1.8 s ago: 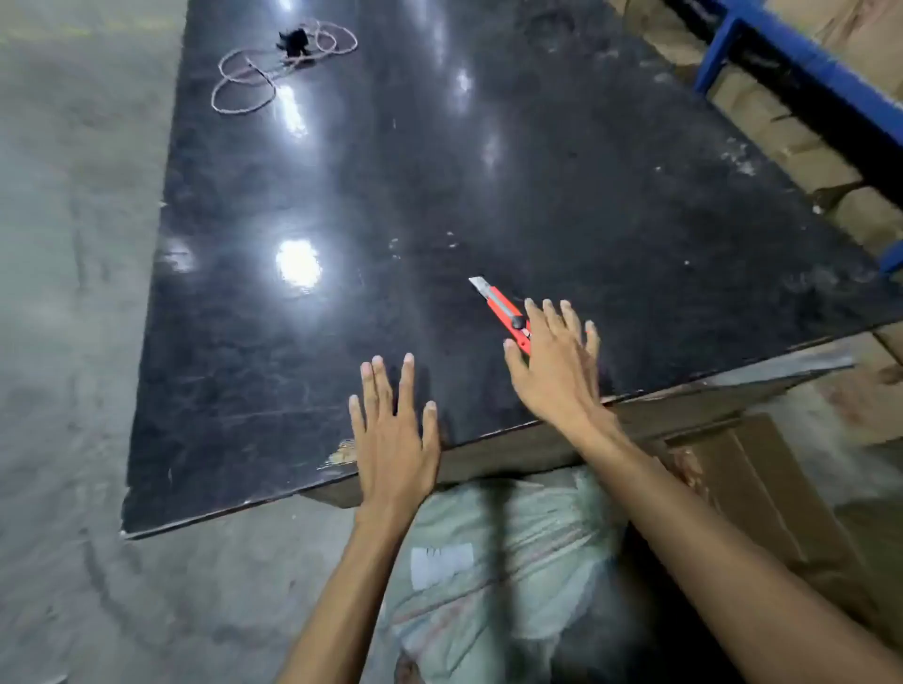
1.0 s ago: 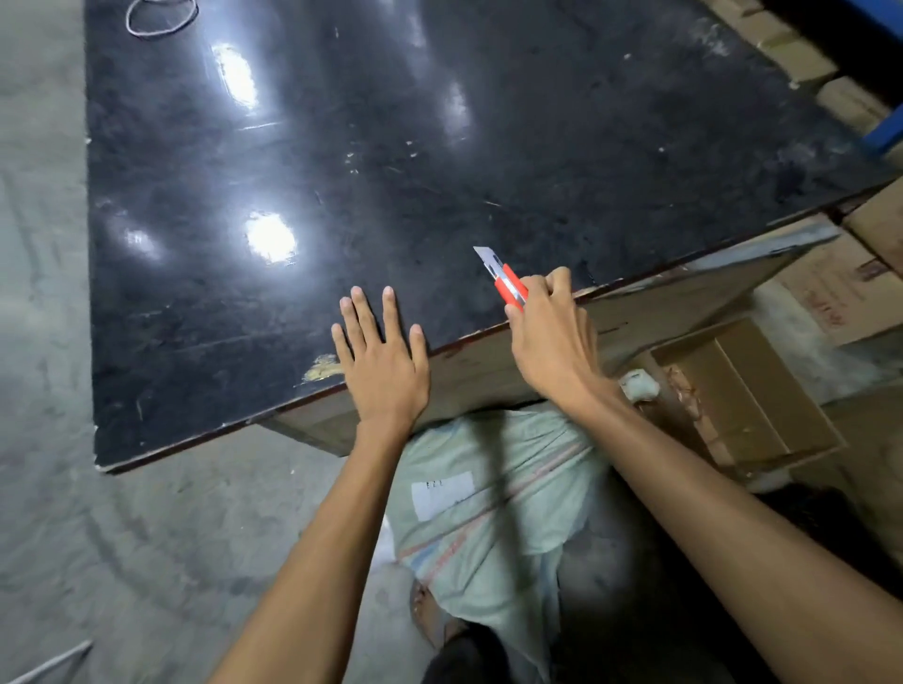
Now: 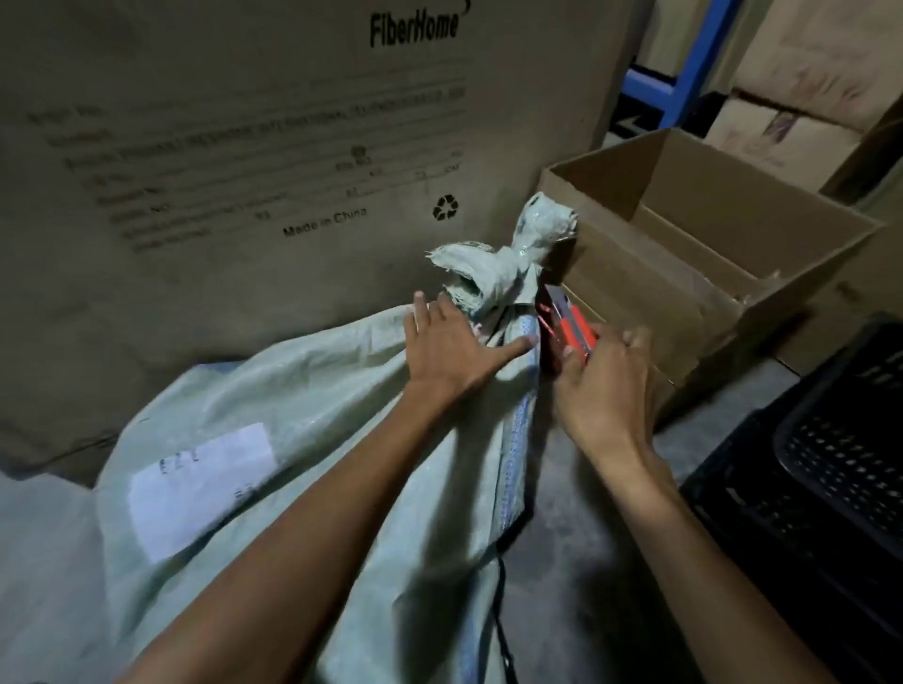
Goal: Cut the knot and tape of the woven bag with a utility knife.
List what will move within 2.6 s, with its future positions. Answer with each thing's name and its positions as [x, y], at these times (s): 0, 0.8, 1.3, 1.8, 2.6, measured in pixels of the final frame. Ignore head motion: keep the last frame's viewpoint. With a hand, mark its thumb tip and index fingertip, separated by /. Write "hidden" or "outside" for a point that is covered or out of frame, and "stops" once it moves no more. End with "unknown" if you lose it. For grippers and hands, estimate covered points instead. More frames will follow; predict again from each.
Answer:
red utility knife: [573, 324] [536, 260] [250, 284] hidden hidden
pale green woven bag: [353, 472] [375, 459] [263, 451] [236, 435] [255, 435]
red plastic string: [546, 317] [486, 256] [191, 239] [127, 232] [177, 308]
left hand: [533, 338]/[437, 300] [423, 369]/[407, 306] outside/[97, 162] outside/[88, 179] [82, 299]/[165, 250]
right hand: [578, 348]/[591, 336] [512, 273]/[536, 232] [278, 315]/[320, 232] [28, 400]/[71, 302] [201, 316]/[239, 249]

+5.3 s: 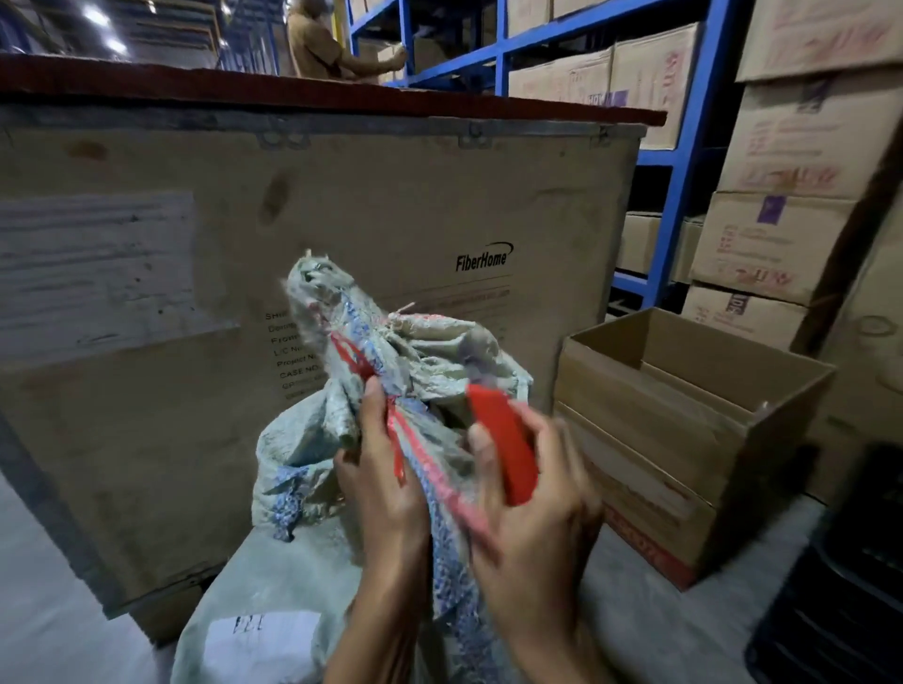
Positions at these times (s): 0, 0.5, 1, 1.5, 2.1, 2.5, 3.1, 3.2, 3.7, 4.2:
red utility knife: [502, 437] [593, 373] [651, 374] [638, 391] [596, 393] [624, 413] [649, 404] [652, 407] [581, 417] [605, 382]
pale green woven bag: [367, 515] [434, 562] [480, 546] [482, 531] [468, 548] [470, 593] [480, 614] [486, 624] [452, 574] [466, 507]
red plastic string: [395, 423] [452, 469] [477, 479] [471, 483] [398, 626] [436, 598] [509, 483] [491, 482] [440, 472] hidden
left hand: [397, 413]/[364, 383] [480, 384]/[483, 378] [484, 397]/[511, 375] [503, 391]/[449, 426] [516, 414]/[509, 405] [535, 474]/[509, 459] [558, 526]/[527, 470] [529, 526]/[537, 485] [501, 467]/[489, 460] [439, 389]/[454, 436]
right hand: [484, 407]/[499, 388] [602, 385]/[582, 373] [622, 369]/[601, 377] [566, 395]/[586, 401] [540, 399]/[567, 410] [562, 493]/[583, 424] [614, 454]/[634, 416] [618, 449]/[637, 413] [557, 452]/[578, 427] [561, 387]/[557, 362]

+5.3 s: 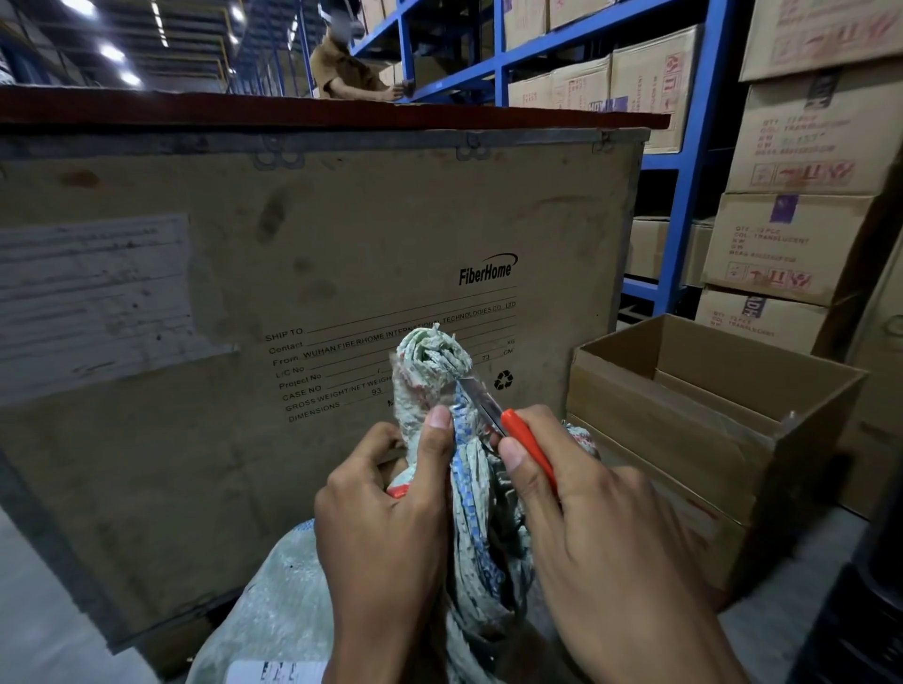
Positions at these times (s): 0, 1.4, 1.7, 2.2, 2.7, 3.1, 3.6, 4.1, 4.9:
red utility knife: [516, 432] [656, 417] [651, 426] [607, 383] [566, 326] [509, 343] [587, 450] [629, 482] [592, 488]
pale green woven bag: [466, 557] [511, 586] [485, 607] [469, 630] [461, 617] [418, 590] [383, 617] [441, 649] [450, 676]
red plastic string: [399, 491] [415, 500] [408, 447] hidden hidden hidden outside stops
left hand: [443, 408]/[421, 473] [530, 512]/[499, 476] [446, 456]/[425, 507] [560, 490]/[507, 456] [468, 524]/[446, 499] [432, 515]/[485, 517] [406, 508]/[380, 504] [596, 559]/[483, 503] [487, 503]/[420, 491]
right hand: [509, 432]/[511, 418] [575, 425]/[608, 409] [553, 439]/[599, 411] [588, 443]/[587, 379] [582, 337]/[569, 297] [485, 374]/[496, 359] [521, 414]/[535, 393] [592, 407]/[593, 392] [512, 411]/[544, 441]

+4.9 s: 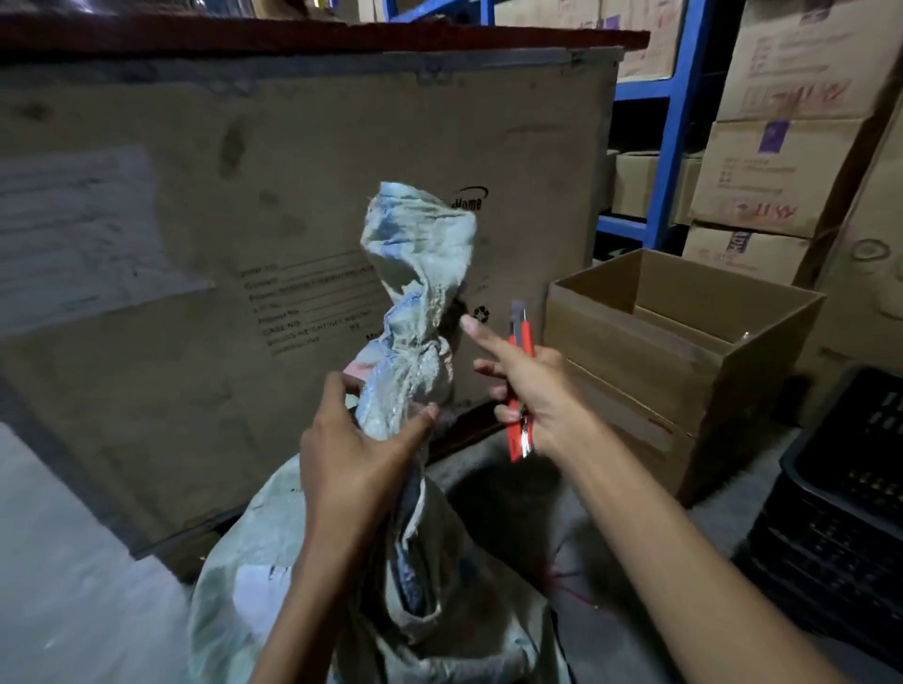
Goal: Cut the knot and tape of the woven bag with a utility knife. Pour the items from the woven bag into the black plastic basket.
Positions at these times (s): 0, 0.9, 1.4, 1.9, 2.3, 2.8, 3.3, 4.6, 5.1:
red utility knife: [521, 381] [468, 345] [567, 360] [567, 382] [598, 472] [614, 675] outside stops
pale green woven bag: [402, 536] [393, 504] [379, 511] [373, 536] [392, 584] [420, 646] [410, 638] [406, 531] [397, 534]
strip of clear tape: hidden hidden [496, 346] [511, 358] [513, 489] [557, 549] [594, 599] hidden hidden
strip of clear tape: hidden hidden hidden hidden hidden hidden hidden [459, 379] [500, 361]
left hand: [436, 403]/[378, 395] [396, 374]/[388, 397] [282, 376]/[293, 384] [377, 415]/[343, 411] [374, 436]/[350, 422] [416, 452]/[393, 434] [426, 450]/[403, 437] [400, 386]/[424, 394] [358, 380]/[374, 403]
right hand: [461, 324]/[494, 353] [409, 359]/[438, 386] [520, 346]/[527, 344] [511, 369]/[518, 360] [519, 486]/[574, 433] outside/[630, 679] [594, 612]/[593, 598] [464, 379]/[467, 379] [530, 349]/[531, 375]

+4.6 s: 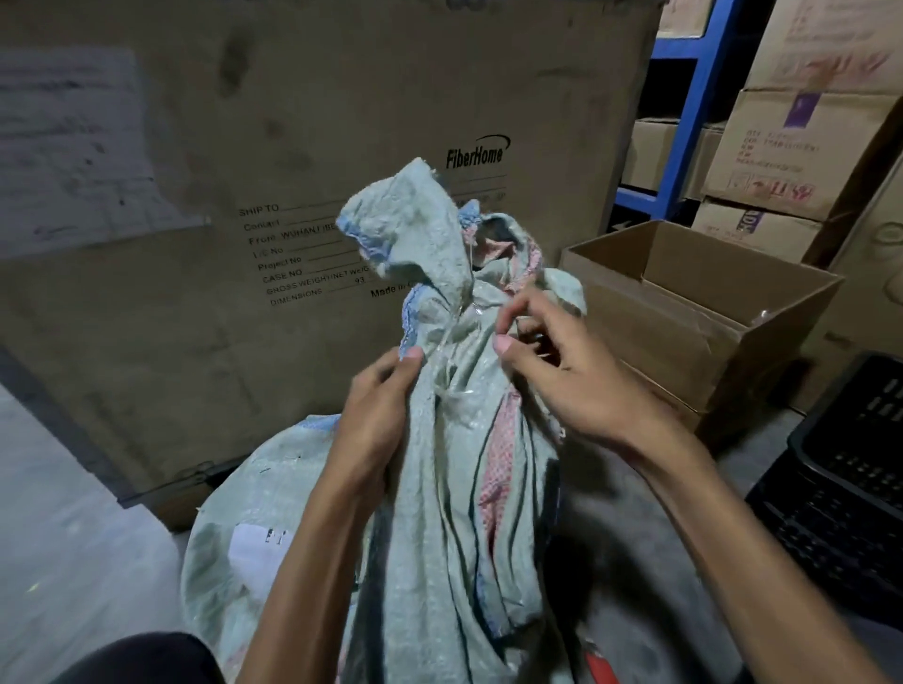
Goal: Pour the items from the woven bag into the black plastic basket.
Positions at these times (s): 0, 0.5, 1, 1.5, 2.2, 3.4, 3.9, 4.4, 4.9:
pale green woven bag: [423, 494] [412, 496] [408, 504] [441, 477] [476, 419] hidden hidden hidden hidden
strip of clear tape: [487, 338] [529, 322] [539, 364] [533, 280] [487, 249] hidden hidden hidden hidden
left hand: [420, 344]/[445, 353] [374, 334]/[390, 360] [352, 338]/[381, 332] [419, 376]/[434, 374] [488, 343]/[489, 356] unknown
right hand: [493, 338]/[495, 338] [563, 311]/[562, 338] [559, 354]/[533, 338] [531, 339]/[512, 376] [553, 317]/[517, 333] unknown

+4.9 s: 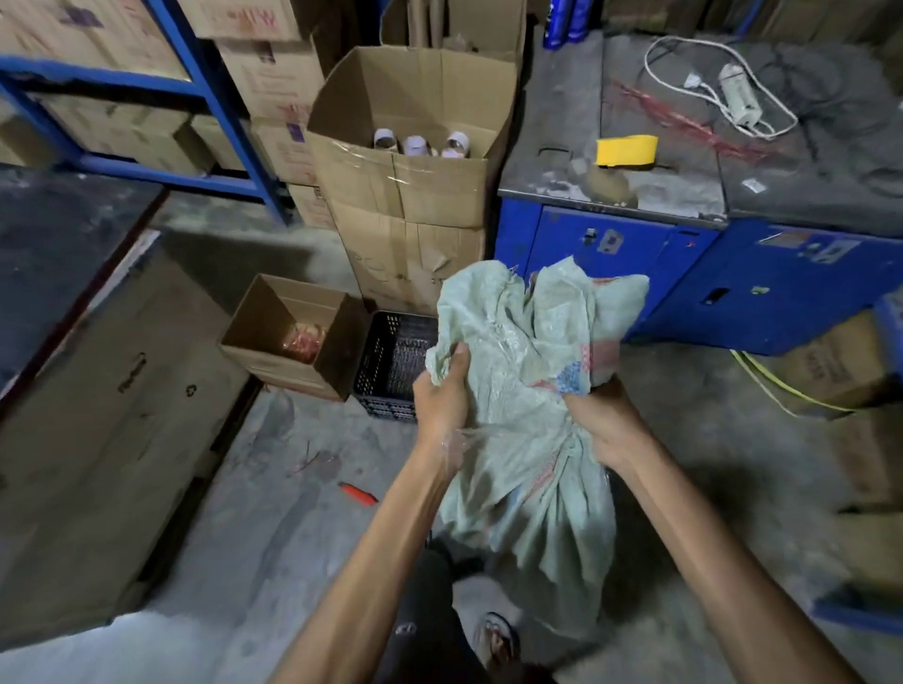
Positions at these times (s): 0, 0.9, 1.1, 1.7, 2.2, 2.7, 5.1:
pale green woven bag: [529, 444] [448, 447] [452, 458] [455, 462] [483, 534] [481, 494] [418, 337]
strip of clear tape: [463, 444] [431, 380] [431, 385] hidden hidden hidden hidden
left hand: [469, 346]/[472, 348] [423, 400]/[422, 399] [423, 402]/[421, 406] [415, 504]/[406, 499] [478, 584]/[473, 593] [470, 557]/[475, 558] [406, 324]/[399, 330]
right hand: [533, 384]/[537, 367] [440, 390]/[445, 387] [445, 397]/[448, 406] [501, 511]/[507, 504] [509, 606]/[513, 613] [543, 587]/[541, 587] [415, 338]/[418, 340]

